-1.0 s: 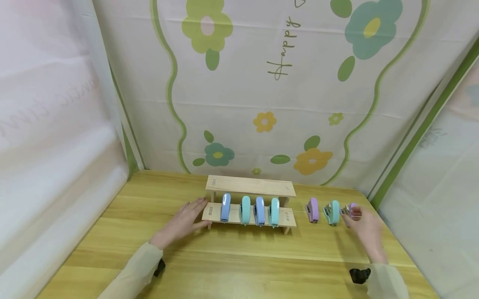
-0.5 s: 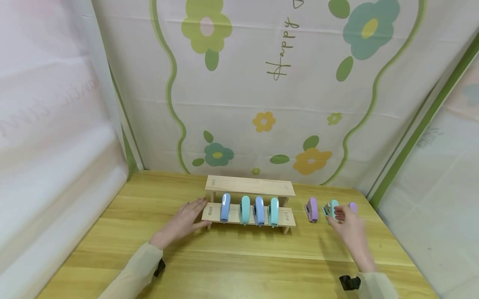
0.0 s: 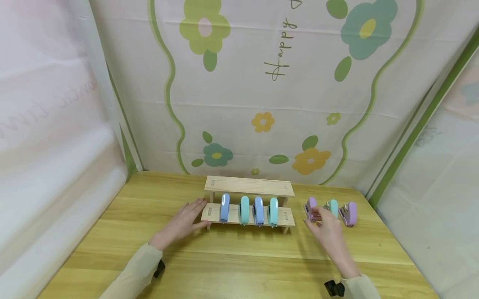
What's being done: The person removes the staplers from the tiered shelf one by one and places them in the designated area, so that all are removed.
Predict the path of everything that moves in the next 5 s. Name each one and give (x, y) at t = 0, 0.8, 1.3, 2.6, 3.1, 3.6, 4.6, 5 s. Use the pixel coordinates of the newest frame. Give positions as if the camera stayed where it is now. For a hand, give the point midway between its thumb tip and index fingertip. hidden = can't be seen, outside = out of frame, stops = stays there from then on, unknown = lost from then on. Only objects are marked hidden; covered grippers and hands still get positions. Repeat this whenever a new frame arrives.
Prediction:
teal stapler: (273, 212) (273, 212) (273, 210) (273, 210) (279, 211) (295, 214) (320, 229) (321, 232)
right hand: (310, 217) (280, 218) (272, 214) (273, 215) (281, 215) (298, 219) (324, 235) (325, 238)

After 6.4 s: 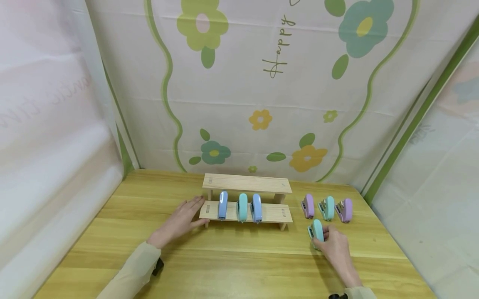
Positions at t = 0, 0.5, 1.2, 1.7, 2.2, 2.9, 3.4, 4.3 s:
right hand: (320, 240) (320, 239) (319, 228) (304, 219) (280, 213) (257, 213) stops

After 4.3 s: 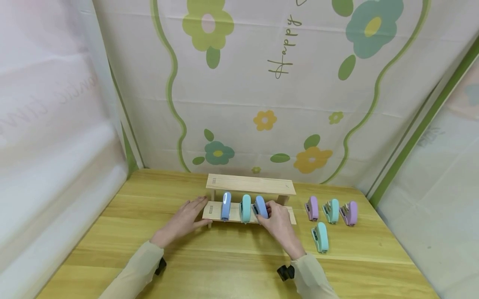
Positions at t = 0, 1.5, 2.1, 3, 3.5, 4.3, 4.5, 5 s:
blue stapler: (260, 208) (314, 211) (337, 222) (344, 232) (344, 235) (342, 237) stops
right hand: (261, 214) (317, 217) (341, 228) (349, 238) (349, 240) (348, 244) (347, 244) (349, 237)

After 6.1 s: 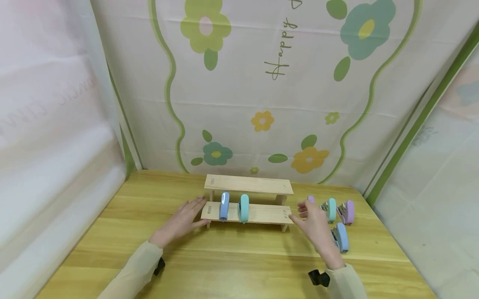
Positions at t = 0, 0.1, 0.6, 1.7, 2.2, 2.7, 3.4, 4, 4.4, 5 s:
teal stapler: (244, 208) (244, 208) (244, 208) (243, 206) (244, 207) (246, 206) (270, 206) (304, 211) (327, 213) (350, 222)
right hand: (295, 214) (287, 213) (259, 214) (242, 215) (244, 214) (246, 212) (271, 213) (307, 218) (330, 224) (354, 230)

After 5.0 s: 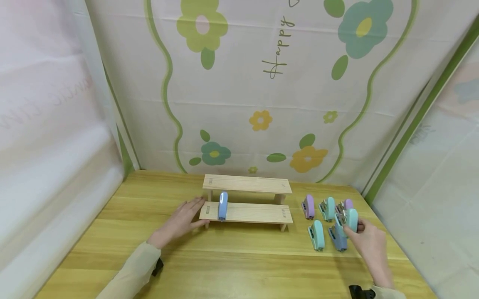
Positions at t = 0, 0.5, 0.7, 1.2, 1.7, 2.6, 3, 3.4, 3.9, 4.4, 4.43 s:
teal stapler: (348, 221) (361, 228) (363, 230) (363, 234) (360, 236) stops
right hand: (352, 229) (366, 233) (369, 235) (368, 239) (367, 241) (365, 243) (365, 244) (367, 238) (352, 220) (312, 211) (309, 211)

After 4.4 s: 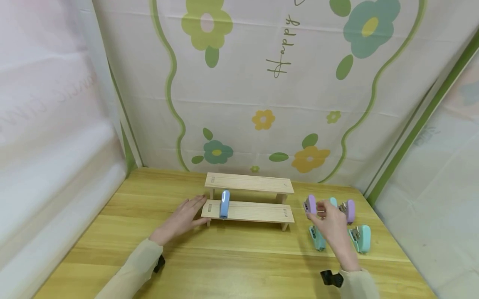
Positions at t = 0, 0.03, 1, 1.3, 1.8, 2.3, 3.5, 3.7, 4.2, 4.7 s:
blue stapler: (225, 204) (225, 204) (225, 204) (225, 204) (225, 203) (226, 203) (248, 203) (256, 204) (284, 206) (310, 208)
right hand: (314, 211) (311, 211) (240, 212) (230, 211) (221, 209) (224, 209) (249, 209) (259, 210) (287, 211) (315, 216)

